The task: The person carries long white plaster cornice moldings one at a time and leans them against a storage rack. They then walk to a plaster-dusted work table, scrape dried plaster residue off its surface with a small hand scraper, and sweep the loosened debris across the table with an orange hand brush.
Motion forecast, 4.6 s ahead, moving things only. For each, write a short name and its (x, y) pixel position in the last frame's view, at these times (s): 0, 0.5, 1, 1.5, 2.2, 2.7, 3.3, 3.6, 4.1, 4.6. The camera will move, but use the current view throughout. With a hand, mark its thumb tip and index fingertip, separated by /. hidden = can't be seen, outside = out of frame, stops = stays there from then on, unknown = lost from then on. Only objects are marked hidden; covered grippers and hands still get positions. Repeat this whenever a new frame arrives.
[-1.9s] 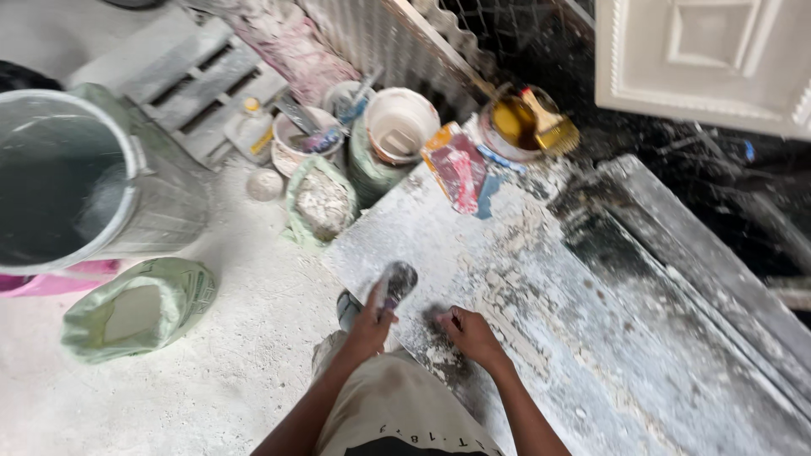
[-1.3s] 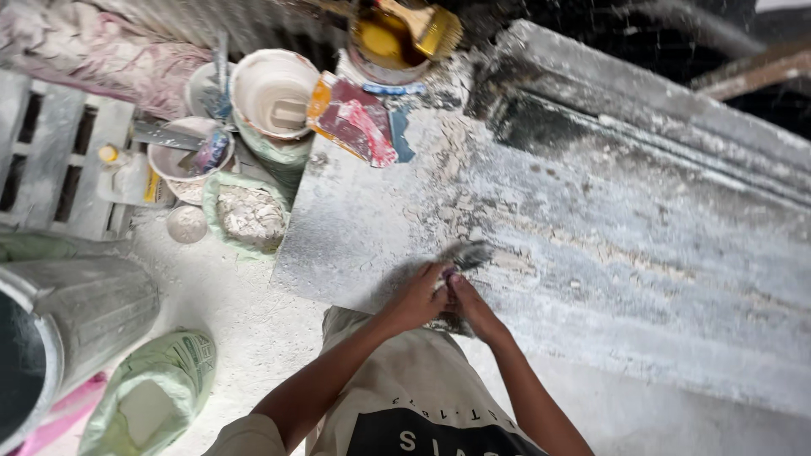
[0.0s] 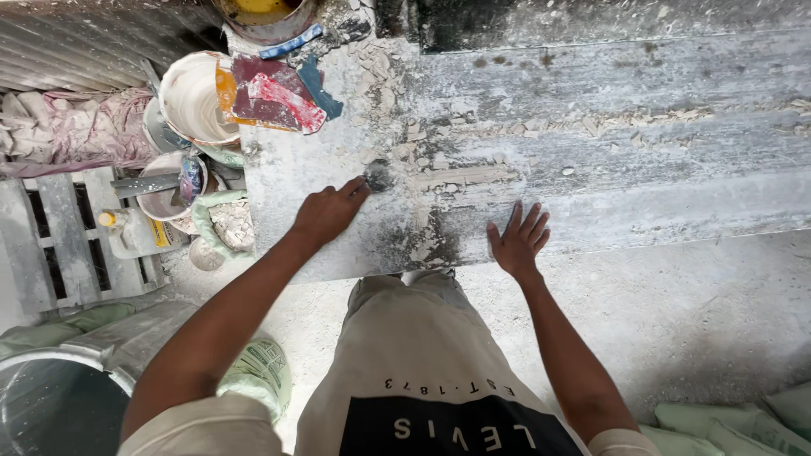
small metal hand scraper: (370, 181) (355, 179) (287, 207) (289, 194) (287, 243) (411, 196) (453, 187) (435, 193) stops
left hand: (351, 201)/(367, 184) (342, 206)/(355, 187) (250, 236)/(289, 210) (242, 226)/(278, 204) (254, 260)/(287, 245) (402, 211)/(416, 196) (449, 192)/(460, 186) (428, 202)/(438, 195) (426, 208)/(439, 202) (414, 212)/(428, 195)
right hand: (480, 215)/(521, 186) (477, 215)/(518, 184) (480, 217)/(524, 187) (477, 214)/(523, 189) (458, 220)/(512, 194) stops

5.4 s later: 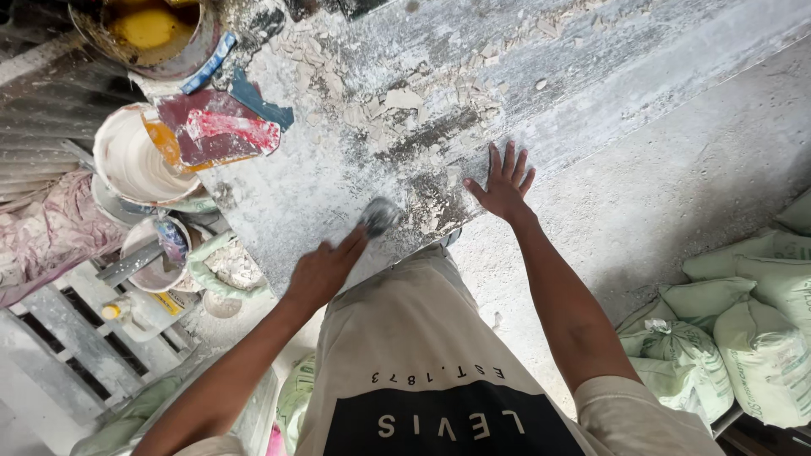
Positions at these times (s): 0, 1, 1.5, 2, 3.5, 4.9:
small metal hand scraper: (373, 223) (436, 220) (317, 237) (398, 161) (307, 155) (272, 99)
left hand: (341, 260)/(369, 233) (420, 243)/(432, 227) (303, 268)/(319, 243) (375, 189)/(394, 167) (299, 184)/(309, 163) (282, 119)/(267, 104)
right hand: (443, 172)/(488, 120) (453, 167)/(487, 123) (458, 163)/(486, 123) (461, 163)/(488, 125) (461, 165)/(489, 130) (467, 158)/(493, 125)

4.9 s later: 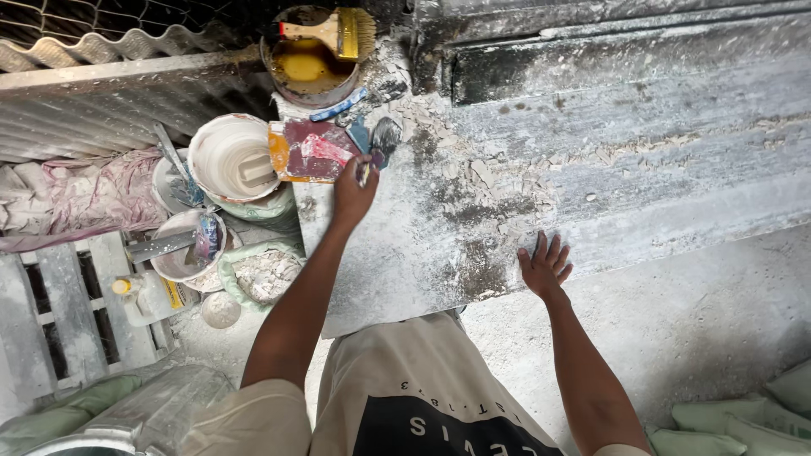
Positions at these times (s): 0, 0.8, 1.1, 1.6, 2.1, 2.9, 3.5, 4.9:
small metal hand scraper: (378, 148) (359, 135) stops
flat orange plastic spreader: (280, 153) (288, 158) (309, 187) (400, 254) (399, 144) (405, 123) (456, 153) (479, 252)
left hand: (377, 166)/(368, 151) (273, 147)/(285, 158) (261, 152)/(268, 175) (418, 228)/(412, 217) (411, 146)/(393, 125) (403, 136)/(398, 129) (470, 149)/(451, 136) (484, 235)/(454, 232)
right hand: (513, 243)/(540, 222) (422, 221)/(419, 201) (414, 218)/(413, 204) (414, 231)/(413, 211) (493, 217)/(490, 202) (571, 192)/(568, 177) (566, 196)/(567, 178) (593, 224)/(592, 202)

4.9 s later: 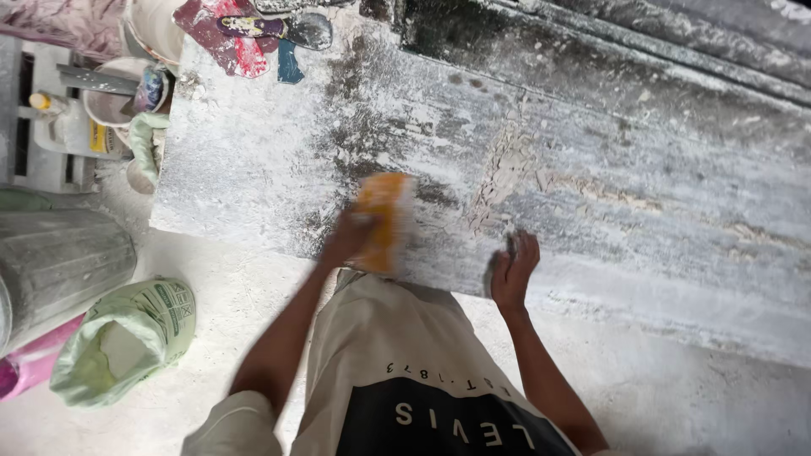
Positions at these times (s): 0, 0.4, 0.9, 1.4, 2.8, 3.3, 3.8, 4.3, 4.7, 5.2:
flat orange plastic spreader: (379, 222) (405, 233) (468, 259) (564, 278) (439, 151) (482, 134) (613, 157) (689, 190) (568, 207) (733, 247)
left hand: (391, 206)/(365, 191) (395, 236)/(393, 237) (485, 263)/(483, 265) (578, 286)/(578, 287) (454, 130)/(438, 109) (486, 141)/(482, 120) (619, 166)/(609, 155) (719, 189)/(704, 180) (577, 187)/(567, 184) (757, 232)/(731, 207)
right hand: (504, 246)/(514, 223) (546, 288)/(570, 275) (536, 323)/(561, 313) (593, 333)/(608, 322) (616, 262)/(644, 247) (635, 264)/(660, 250) (675, 266)/(701, 252) (755, 261)/(777, 243) (763, 260)/(773, 237) outside

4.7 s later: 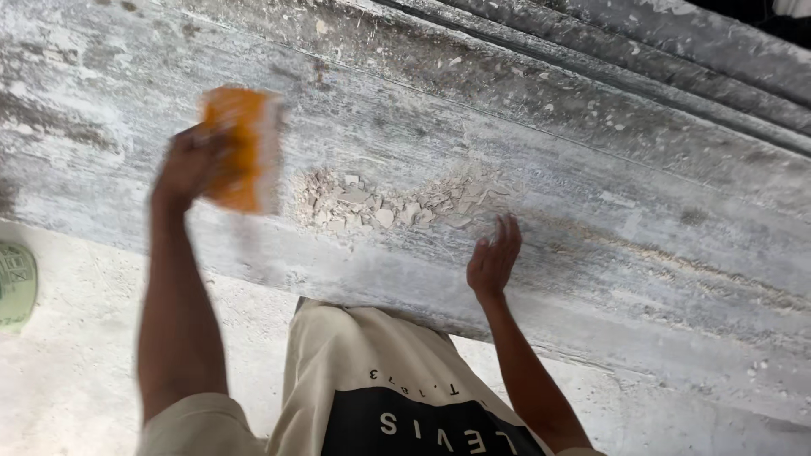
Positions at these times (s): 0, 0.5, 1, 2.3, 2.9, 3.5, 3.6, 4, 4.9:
flat orange plastic spreader: (241, 151) (465, 212) (228, 234) (467, 314) (637, 370) (394, 253) (479, 263) (562, 270) (524, 204)
left hand: (236, 126)/(247, 126) (479, 193)/(466, 166) (229, 226)/(234, 211) (463, 321)/(484, 318) (618, 366)/(635, 365) (402, 242)/(392, 234) (493, 245)/(481, 229) (561, 258)/(552, 231) (529, 190)/(528, 167)
right hand: (481, 225)/(499, 200) (527, 238)/(548, 212) (483, 310)/(502, 295) (523, 362)/(510, 344) (641, 388)/(635, 373) (608, 329)/(599, 321) (611, 317)/(607, 306) (620, 308)/(629, 295) (640, 322)/(656, 310)

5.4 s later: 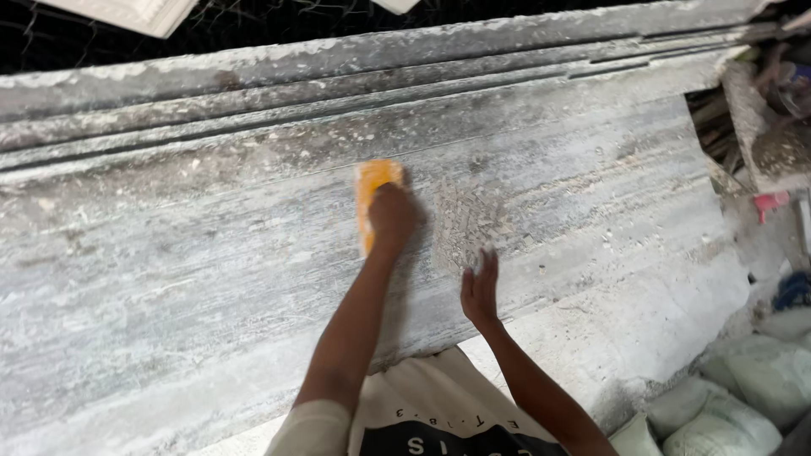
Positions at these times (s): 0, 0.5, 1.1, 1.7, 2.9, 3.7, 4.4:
flat orange plastic spreader: (379, 203) (276, 206) (483, 168) (437, 185) (523, 192) (547, 271) (584, 261)
left hand: (393, 189)/(378, 184) (292, 221)/(280, 221) (480, 178)/(473, 170) (445, 167)/(439, 172) (520, 199)/(509, 183) (551, 274)/(557, 274) (594, 269)/(597, 270)
right hand: (468, 265)/(486, 243) (512, 275)/(529, 260) (535, 237)/(542, 218) (540, 220)/(544, 199) (594, 213)/(601, 190) (603, 295)/(613, 275) (617, 322)/(623, 305)

